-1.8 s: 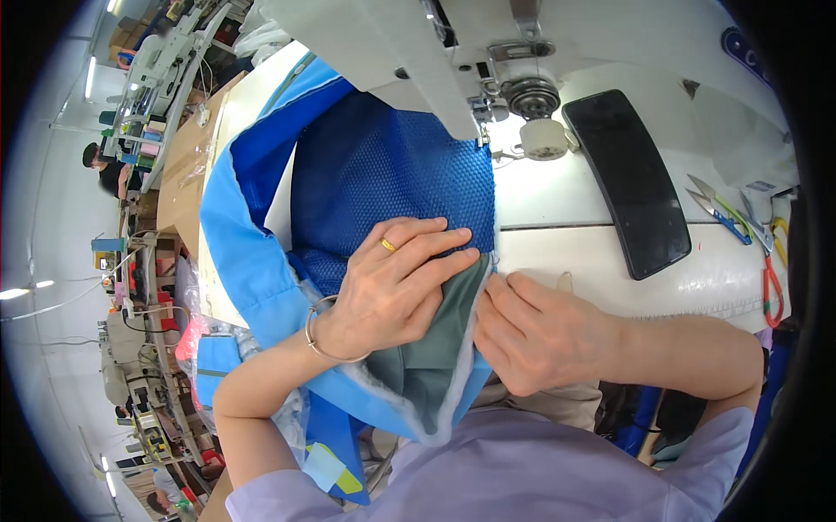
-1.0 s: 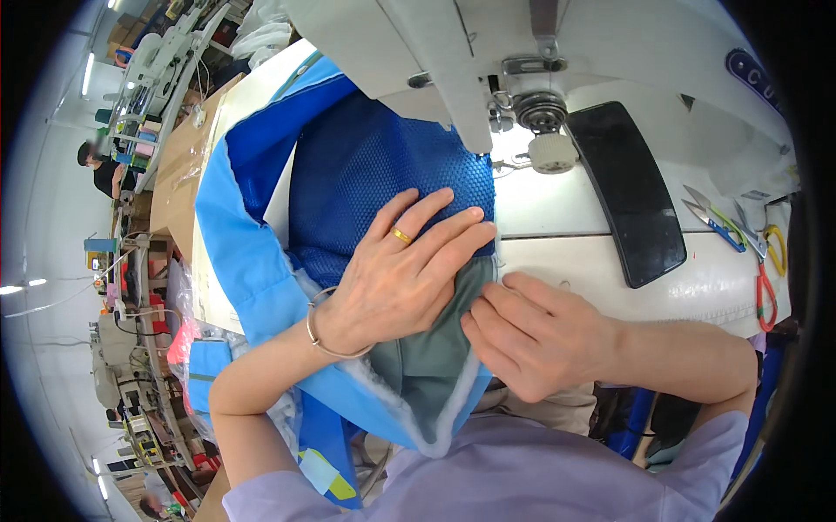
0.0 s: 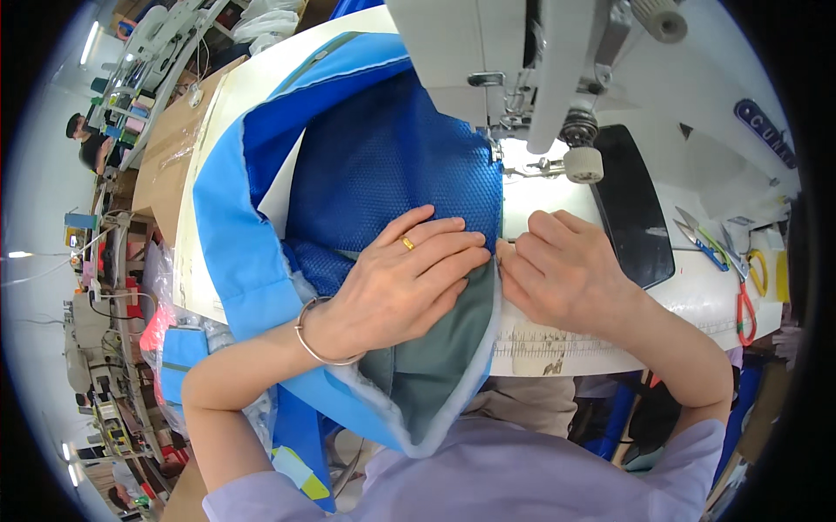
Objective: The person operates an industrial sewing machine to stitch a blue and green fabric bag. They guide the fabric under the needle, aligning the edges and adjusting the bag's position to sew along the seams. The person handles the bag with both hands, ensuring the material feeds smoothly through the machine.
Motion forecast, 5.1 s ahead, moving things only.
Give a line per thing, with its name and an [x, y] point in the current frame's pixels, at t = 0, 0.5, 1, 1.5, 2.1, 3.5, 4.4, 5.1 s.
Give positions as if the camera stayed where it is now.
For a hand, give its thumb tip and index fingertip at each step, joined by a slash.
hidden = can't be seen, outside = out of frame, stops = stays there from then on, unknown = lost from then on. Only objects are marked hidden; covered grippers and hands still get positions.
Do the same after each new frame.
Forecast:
blue and green fabric bag: [355, 241] [357, 225] [354, 210] [354, 204] [350, 189] [217, 323] [364, 291] [384, 321]
left hand: [452, 281]/[480, 253] [458, 239]/[489, 218] [457, 191]/[488, 175] [461, 185]/[483, 169] [460, 166]/[480, 151] [84, 386]/[77, 342] [462, 178]/[488, 198] [460, 348]/[509, 376]
right hand: [516, 270]/[522, 265] [523, 251]/[513, 223] [511, 274]/[495, 242] [510, 273]/[499, 252] [503, 253]/[492, 224] [404, 427]/[400, 383] [389, 464]/[397, 449] [379, 513]/[385, 498]

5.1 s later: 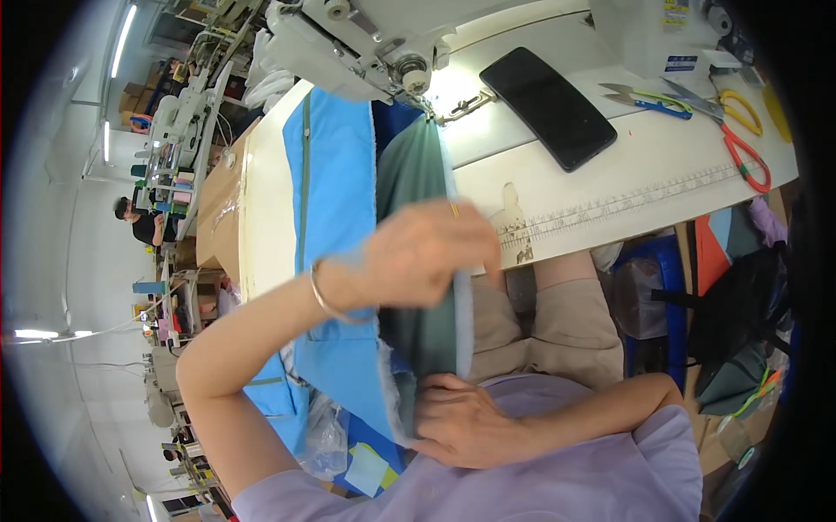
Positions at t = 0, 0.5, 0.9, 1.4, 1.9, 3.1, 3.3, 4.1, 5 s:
blue and green fabric bag: [374, 248] [377, 260] [374, 257] [376, 256] [379, 254] [367, 250] [369, 239] [379, 250] [358, 215]
left hand: [438, 259]/[485, 272] [427, 209]/[435, 211] [414, 197]/[439, 202] [414, 203]/[435, 202] [445, 197]/[460, 194] [421, 210]/[452, 185] [422, 199]/[455, 174] [423, 241]/[456, 200] [408, 162]/[433, 142]
right hand: [411, 451]/[416, 433] [411, 451]/[435, 439] [410, 470]/[424, 458] [421, 456]/[425, 448] [438, 429]/[441, 415] [438, 440]/[430, 432] [446, 420]/[434, 407] [448, 438]/[446, 408] [424, 342]/[417, 309]

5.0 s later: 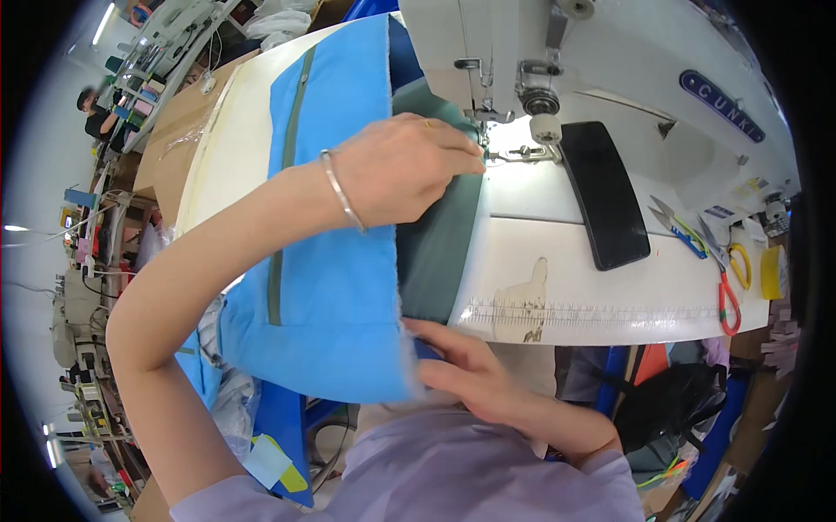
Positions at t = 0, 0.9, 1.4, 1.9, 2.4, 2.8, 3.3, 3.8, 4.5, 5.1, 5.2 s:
blue and green fabric bag: [359, 222] [353, 278] [357, 269] [351, 280] [347, 270] [343, 244] [349, 223] [344, 231] [349, 252] [352, 234] [352, 233]
left hand: [438, 181]/[475, 172] [471, 218]/[479, 227] [460, 307]/[472, 316] [428, 248]/[476, 227] [435, 248]/[485, 233] [432, 229]/[476, 219] [439, 200]/[476, 193] [363, 449]/[398, 446] [453, 307]/[463, 241] [445, 286]/[473, 238] [452, 276]/[475, 236]
right hand: [401, 392]/[390, 345] [373, 479]/[360, 460] [382, 480]/[374, 472] [390, 480]/[383, 469] [387, 476]/[377, 466] [376, 450]/[364, 438] [389, 407]/[384, 393] [382, 451]/[380, 435] [402, 446]/[401, 438] [406, 450]/[394, 439] [402, 449]/[390, 437]

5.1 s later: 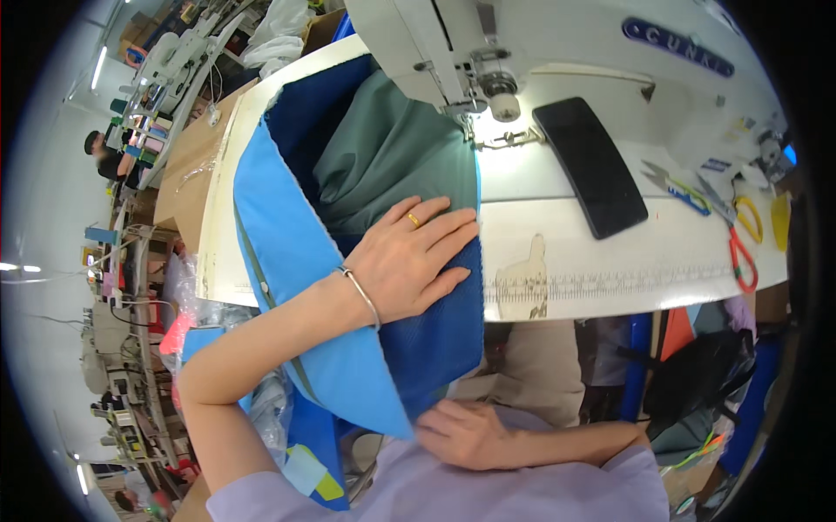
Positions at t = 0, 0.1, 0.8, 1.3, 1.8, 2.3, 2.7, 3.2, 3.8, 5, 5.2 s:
blue and green fabric bag: [361, 235] [361, 234] [366, 205] [366, 205] [375, 211] [374, 222] [376, 224] [381, 221] [371, 223] [367, 217] [359, 216]
left hand: [453, 274]/[474, 225] [458, 264]/[475, 223] [467, 209]/[474, 165] [390, 255]/[419, 191] [467, 254]/[465, 192] [461, 189]/[468, 185] [449, 207]/[472, 217] [463, 280]/[445, 255] [439, 270]/[439, 262] [347, 263]/[396, 200] [417, 302]/[449, 257]
right hand: [431, 441]/[418, 429] [428, 440]/[414, 428] [445, 391]/[434, 374] [450, 381]/[439, 367] [442, 415]/[433, 394] [443, 422]/[432, 400] [439, 424]/[442, 409] [445, 430]/[439, 410] [439, 426]/[450, 417] [465, 356]/[457, 328] [465, 356]/[458, 331]

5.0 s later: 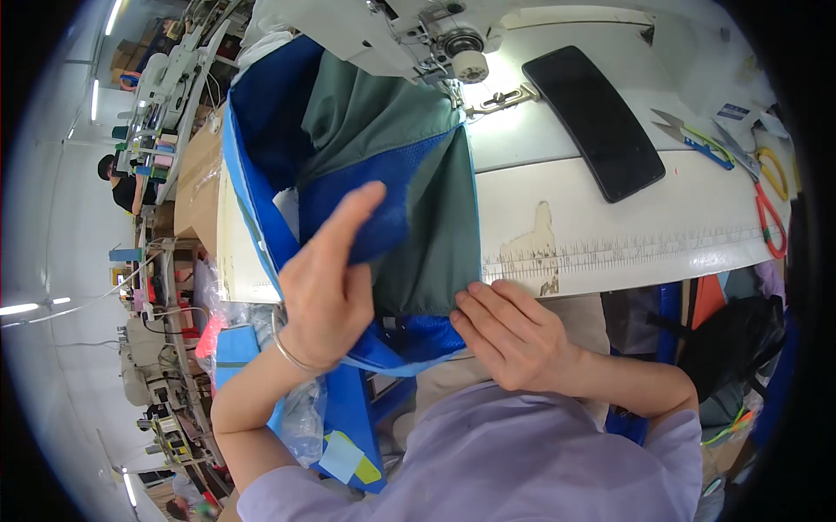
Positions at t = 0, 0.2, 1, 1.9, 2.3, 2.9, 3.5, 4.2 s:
blue and green fabric bag: [353, 209] [348, 208] [352, 199] [347, 191] [354, 189] [353, 183] [343, 144] [340, 144]
left hand: [340, 258]/[372, 189] [418, 288]/[442, 239] [461, 308]/[471, 255] [369, 229]/[368, 220] [459, 299]/[462, 258] [472, 288]/[463, 245] [457, 186]/[447, 155] [428, 175]/[441, 148]
right hand: [476, 339]/[464, 311] [476, 339]/[465, 314] [494, 338]/[479, 314] [493, 319]/[480, 294] [498, 325]/[483, 298] [506, 313]/[490, 284] [493, 209]/[470, 191] [479, 241]/[469, 224]

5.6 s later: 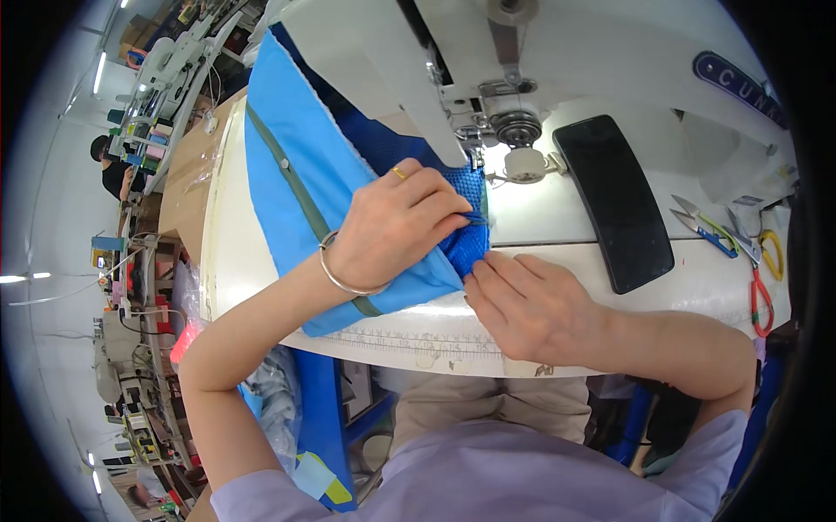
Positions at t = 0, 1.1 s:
left hand: [453, 223]/[463, 205] [455, 250]/[476, 228]

